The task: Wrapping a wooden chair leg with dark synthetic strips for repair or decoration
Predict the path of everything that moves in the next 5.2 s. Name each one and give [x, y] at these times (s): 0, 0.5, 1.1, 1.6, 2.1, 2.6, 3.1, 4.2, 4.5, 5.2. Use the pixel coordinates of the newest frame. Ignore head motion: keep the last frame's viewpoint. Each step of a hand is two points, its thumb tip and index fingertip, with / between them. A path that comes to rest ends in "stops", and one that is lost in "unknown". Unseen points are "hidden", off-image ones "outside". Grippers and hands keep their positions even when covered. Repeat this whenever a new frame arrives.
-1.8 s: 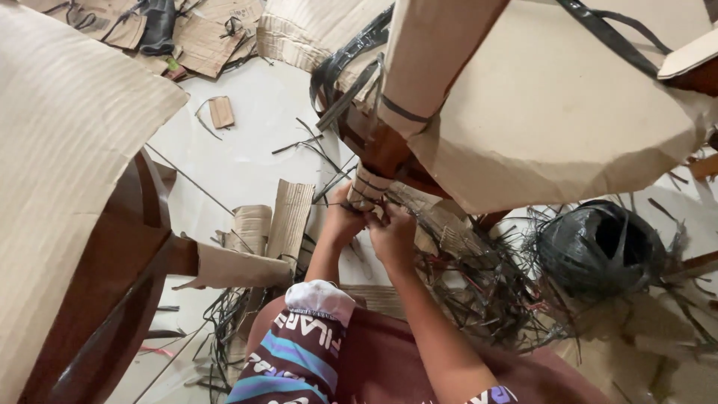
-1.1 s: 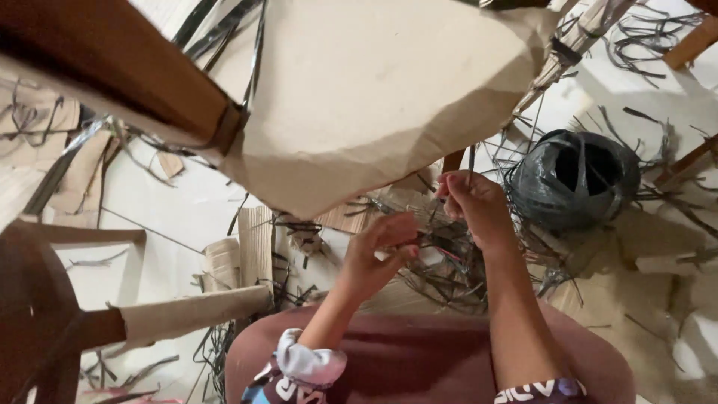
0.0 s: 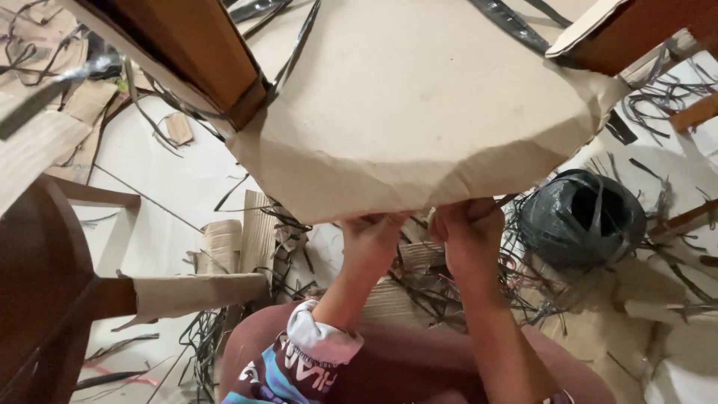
wooden chair covered with cardboard: [415, 101] [340, 81] [238, 112] [252, 122] [277, 108] [274, 103] [263, 106] [264, 124] [256, 104] [321, 90]
small thin dark blade: [505, 201] [467, 191] [403, 225] [360, 247] hidden hidden hidden [455, 203] [516, 119] [515, 180]
left hand: [407, 199]/[408, 200] [342, 193]/[343, 171] [261, 198]/[283, 218] [261, 204]/[277, 185] [264, 198]/[273, 179] [262, 198]/[272, 187] [255, 205]/[259, 193] [350, 256]/[354, 190] [177, 206]/[215, 158] [253, 141]/[270, 131]
right hand: [446, 198]/[452, 235] [391, 191]/[393, 213] [301, 203]/[322, 243] [320, 253]/[315, 258] [374, 304]/[368, 279] [439, 279]/[445, 264] [385, 252]/[404, 228] [446, 206]/[430, 191] [494, 124]/[465, 131] [512, 175]/[517, 168]

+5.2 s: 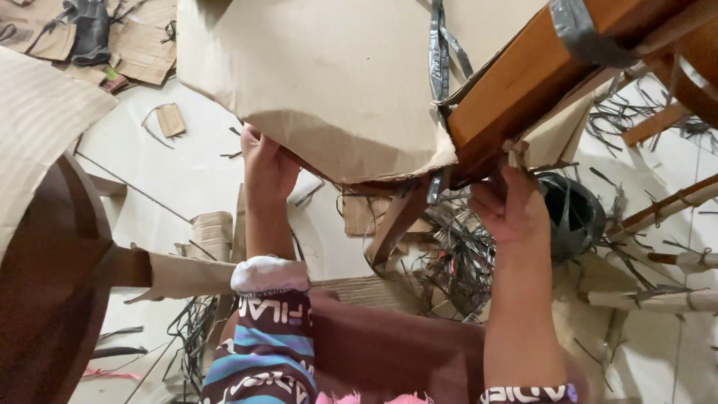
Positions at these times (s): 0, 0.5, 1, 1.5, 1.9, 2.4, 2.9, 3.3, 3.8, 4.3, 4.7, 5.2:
wooden chair covered with cardboard: [348, 73] [371, 62] [364, 71] [337, 72] [339, 82] stops
corrugated cardboard wrapping piece: hidden hidden hidden hidden hidden [428, 205] [428, 205] [428, 205] [423, 220] [434, 225] [464, 231] [476, 235]
small thin dark blade: [507, 169] [504, 204] [455, 226] [418, 242] [394, 253] [428, 243] [416, 225] [424, 229] [434, 236] [447, 243] [467, 254] [462, 236]
left hand: [269, 122]/[284, 114] [291, 137]/[305, 120] [376, 196]/[359, 160] [342, 187]/[326, 153] [350, 215]/[335, 178] [404, 313]/[401, 283] [395, 297]/[394, 274] [397, 293]/[394, 269] [398, 290]/[396, 266] [426, 259]/[411, 230] [432, 242]/[432, 231] [454, 254]/[458, 224]
right hand: [506, 162]/[510, 157] [460, 203]/[457, 197] [368, 252]/[377, 246] [350, 249]/[360, 244] [398, 268]/[399, 254] [424, 253]/[426, 249] [423, 233]/[437, 225] [425, 226]/[441, 210] [437, 222]/[444, 224] [457, 242]/[457, 239] [461, 260]/[463, 212] [463, 242]/[471, 238]

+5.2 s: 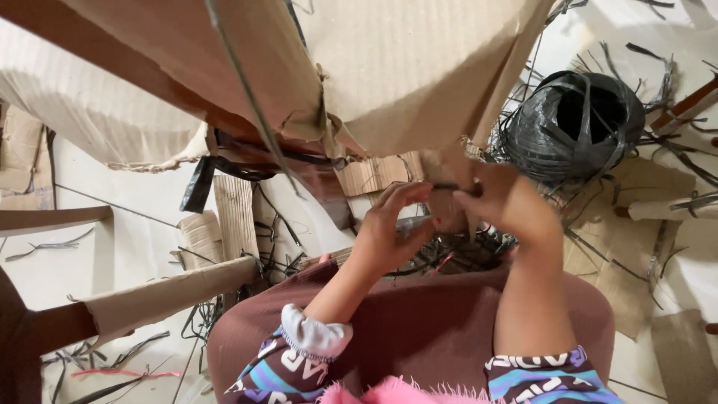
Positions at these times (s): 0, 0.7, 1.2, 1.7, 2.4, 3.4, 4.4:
corrugated cardboard wrapping piece: [449, 196] [364, 239] [295, 221] [282, 223] [262, 215] [250, 228] [263, 225]
small thin dark blade: [449, 187] hidden hidden hidden hidden [375, 244] hidden
left hand: [431, 221]/[428, 185] [347, 252]/[348, 263] [286, 218]/[284, 209] [283, 212]/[277, 210] [299, 186]/[257, 178] [317, 183]/[285, 176] [311, 180]/[280, 138]
right hand: [449, 196]/[461, 187] [396, 276]/[362, 186] [355, 207]/[348, 196] [352, 206]/[338, 203] [404, 175]/[385, 168] [361, 189]/[344, 167] [339, 160]/[348, 142]

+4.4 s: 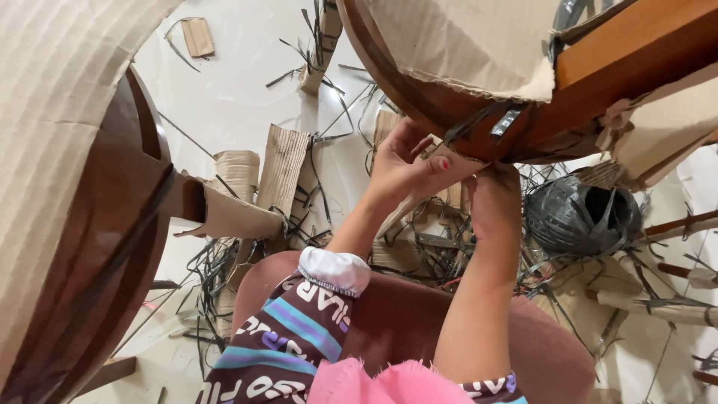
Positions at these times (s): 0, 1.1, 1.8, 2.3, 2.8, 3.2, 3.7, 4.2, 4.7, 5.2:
corrugated cardboard wrapping piece: [432, 183] [449, 183] [466, 167] [463, 168] [468, 170] [472, 177] [465, 183] [467, 181] stops
black plastic tying strip: hidden [430, 140] hidden hidden hidden [501, 181] [480, 173] [494, 181] [489, 180] [471, 176]
small thin dark blade: hidden [471, 230] [456, 216] [485, 208] [487, 190] hidden hidden hidden hidden hidden
left hand: [452, 165]/[433, 119] [454, 152]/[467, 163] [444, 179]/[457, 194] [453, 173]/[460, 169] [471, 173]/[481, 165] [481, 177]/[488, 170] [479, 181]/[486, 177] [475, 180]/[482, 179] [475, 170]/[471, 168] [463, 165]/[475, 153]
right hand: [467, 159]/[474, 148] [453, 181]/[447, 175] [453, 171]/[449, 155] [450, 184]/[446, 188] [520, 209]/[506, 205] [458, 226]/[447, 214] [477, 200]/[494, 179] [490, 202]/[489, 215] [506, 199]/[477, 180] [482, 189]/[456, 188]

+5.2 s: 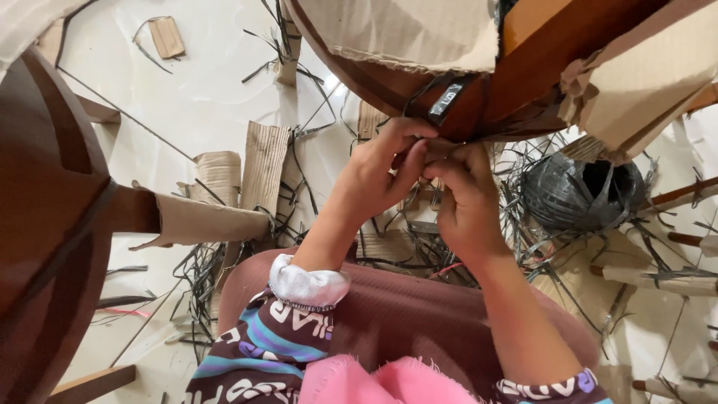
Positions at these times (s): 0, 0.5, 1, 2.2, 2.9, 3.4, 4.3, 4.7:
corrugated cardboard wrapping piece: [432, 157] [410, 155] [401, 166] [401, 166] [401, 166] [392, 179] [406, 164] [403, 168]
black plastic tying strip: [435, 157] [414, 155] [410, 142] [401, 138] [381, 136] [400, 164] [411, 144] [410, 152]
left hand: [421, 145]/[432, 132] [431, 215]/[417, 206] [371, 121]/[386, 148] [381, 139]/[380, 138] [409, 140]/[418, 146] [412, 150]/[416, 146] [402, 154]/[402, 134] [396, 192]/[401, 129]
right hand: [451, 169]/[422, 171] [423, 198]/[425, 180] [449, 176]/[430, 162] [435, 158]/[425, 172] [433, 159]/[425, 171] [415, 161]/[405, 171] [419, 156]/[416, 149] [427, 154]/[412, 174]

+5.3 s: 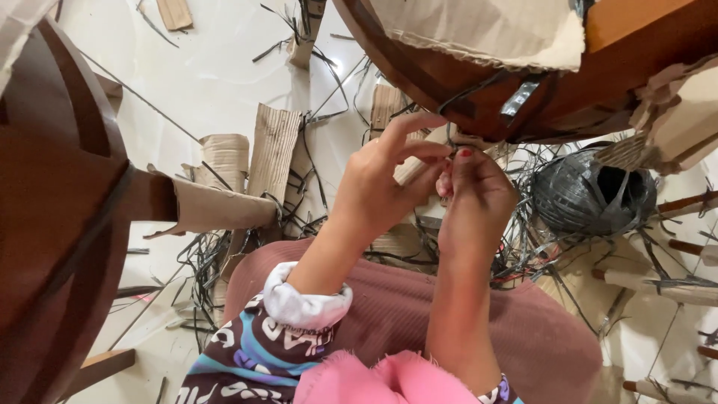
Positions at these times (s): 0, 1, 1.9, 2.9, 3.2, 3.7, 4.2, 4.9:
black plastic tying strip: [450, 140] [452, 149] [420, 176] [423, 181] [436, 168] [443, 148] [454, 164] [455, 158]
left hand: [441, 167]/[438, 127] [432, 128]/[417, 133] [401, 205]/[386, 206] [385, 161]/[382, 139] [408, 136]/[414, 95] [391, 142]/[399, 126] [424, 190]/[424, 185] [428, 186]/[430, 187]
right hand: [460, 150]/[446, 163] [471, 177]/[468, 175] [424, 232]/[422, 230] [474, 181]/[475, 179] [481, 165]/[482, 163] [462, 164]/[462, 159] [432, 197]/[436, 195] [434, 193]/[434, 180]

